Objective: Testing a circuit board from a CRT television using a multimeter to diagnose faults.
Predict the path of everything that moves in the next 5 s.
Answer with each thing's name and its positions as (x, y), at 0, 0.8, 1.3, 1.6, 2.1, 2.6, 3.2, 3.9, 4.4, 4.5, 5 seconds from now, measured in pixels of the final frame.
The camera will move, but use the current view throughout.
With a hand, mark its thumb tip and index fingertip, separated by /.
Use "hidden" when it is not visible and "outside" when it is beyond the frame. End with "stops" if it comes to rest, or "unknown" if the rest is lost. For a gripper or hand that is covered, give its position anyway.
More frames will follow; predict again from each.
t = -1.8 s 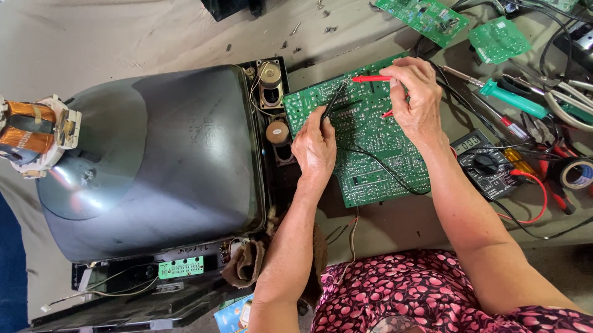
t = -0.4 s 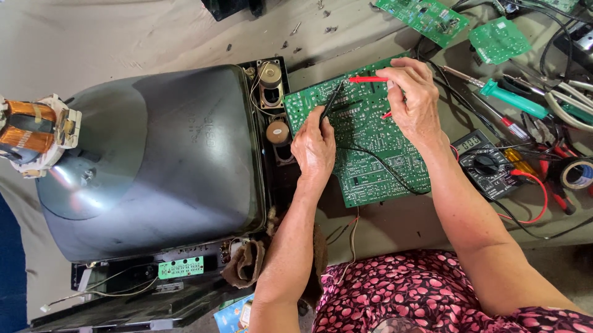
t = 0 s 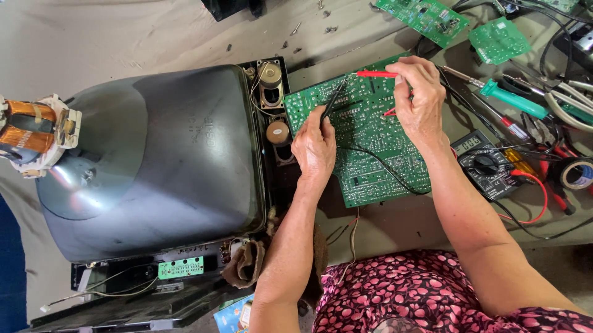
red multimeter probe: (381, 74) (378, 75) (378, 76) (377, 77) (379, 74) (373, 79) (373, 79) (368, 81) stops
right hand: (404, 77)/(389, 70) (402, 77)/(386, 71) (400, 77)/(385, 71) (401, 77)/(384, 72) (404, 80)/(388, 70) (398, 80)/(381, 73) (394, 82)/(380, 74) (389, 83)/(374, 77) stops

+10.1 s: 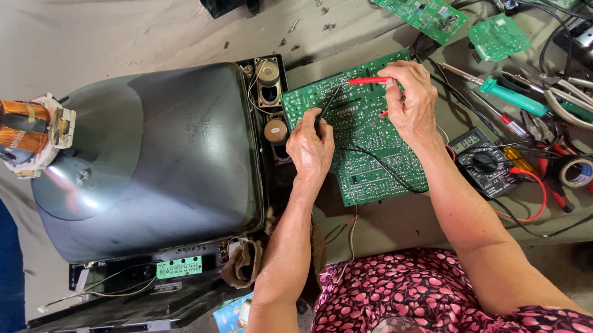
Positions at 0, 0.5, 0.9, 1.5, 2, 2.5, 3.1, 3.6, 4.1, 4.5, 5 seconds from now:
red multimeter probe: (372, 80) (375, 81) (375, 82) (375, 81) (407, 85) (402, 119) (403, 117) (404, 114) (406, 115) (409, 114) (411, 112)
black multimeter probe: (327, 106) (328, 108) (328, 108) (322, 103) (339, 111) (352, 120) (355, 119) (357, 116) (358, 118) (360, 116) (362, 115)
left hand: (318, 123)/(319, 113) (319, 123)/(320, 113) (320, 123)/(319, 115) (318, 121)/(317, 110) (329, 126)/(330, 114) (339, 133)/(344, 122) (344, 131)/(347, 121) (345, 130)/(349, 121) (345, 132)/(349, 123) (346, 130)/(351, 121) (351, 130)/(354, 120)
right hand: (395, 81)/(382, 74) (396, 81)/(384, 75) (396, 83)/(382, 76) (397, 82)/(383, 74) (425, 96)/(420, 80) (424, 128)/(410, 119) (424, 126)/(411, 116) (424, 125)/(412, 113) (426, 126)/(414, 113) (430, 128)/(418, 113) (432, 126)/(420, 113)

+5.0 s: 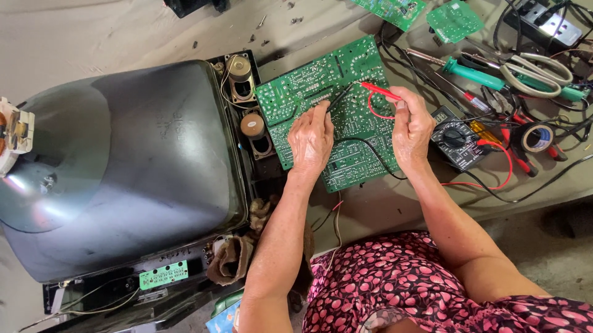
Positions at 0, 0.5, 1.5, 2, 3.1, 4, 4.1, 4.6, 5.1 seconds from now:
red multimeter probe: (382, 91) (382, 91) (379, 94) (378, 93) (376, 95) (379, 90) (378, 90) (346, 103) (333, 102)
black multimeter probe: (336, 99) (336, 100) (333, 101) (333, 101) (329, 100) (314, 97) (311, 97) (290, 122) (287, 118)
left hand: (327, 115)/(329, 105) (326, 116)/(329, 107) (322, 116)/(325, 108) (320, 116)/(324, 106) (319, 116)/(322, 108) (306, 111)/(308, 101) (303, 113)/(305, 102) (283, 137)/(285, 128) (284, 136)/(284, 127)
right hand: (403, 102)/(390, 90) (403, 103)/(390, 90) (400, 103)/(387, 91) (400, 103)/(386, 92) (401, 103)/(385, 91) (404, 100)/(388, 87) (402, 99)/(388, 86) (368, 108)/(352, 99) (354, 105)/(337, 98)

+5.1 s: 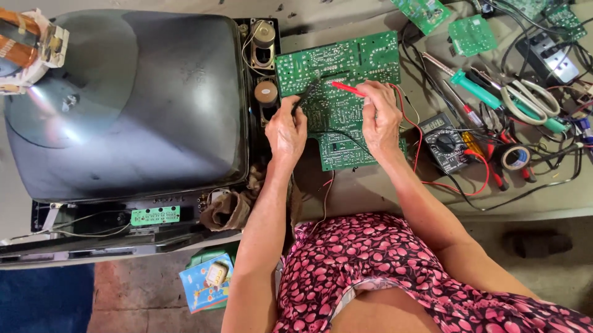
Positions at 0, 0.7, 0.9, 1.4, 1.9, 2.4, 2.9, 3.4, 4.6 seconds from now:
red multimeter probe: (351, 90) (358, 93) (357, 92) (355, 92) (357, 92) (347, 81) (342, 81) (333, 77) (327, 77)
black multimeter probe: (305, 95) (312, 101) (315, 102) (314, 100) (312, 99) (303, 94) (304, 94) (296, 91) (295, 93)
right hand: (369, 97)/(356, 87) (377, 101)/(364, 91) (376, 101)/(362, 90) (373, 100)/(359, 91) (373, 100)/(360, 91) (363, 89)/(350, 78) (361, 87)/(347, 80) (350, 84)/(338, 76) (343, 84)/(331, 76)

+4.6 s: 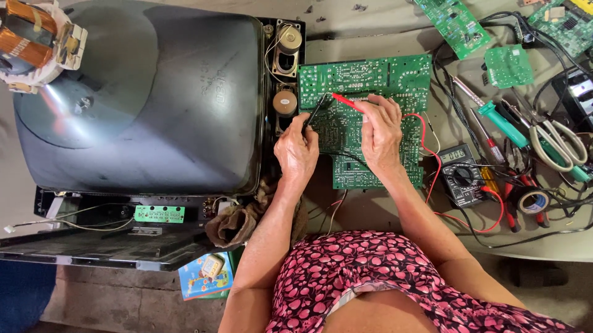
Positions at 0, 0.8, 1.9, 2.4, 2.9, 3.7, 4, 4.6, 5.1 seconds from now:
red multimeter probe: (350, 104) (353, 107) (356, 109) (354, 110) (354, 112) (359, 116) (359, 116) (368, 115) (361, 116)
left hand: (306, 129)/(309, 118) (305, 130)/(310, 121) (309, 131)/(312, 122) (311, 130)/(312, 122) (311, 131)/(312, 125) stops
right hand: (366, 112)/(354, 103) (371, 115)/(358, 106) (374, 122)/(361, 110) (373, 122)/(360, 111) (373, 124)/(360, 113) (382, 124)/(367, 114) (382, 125)/(366, 115) (391, 124)/(375, 114) (382, 128)/(368, 116)

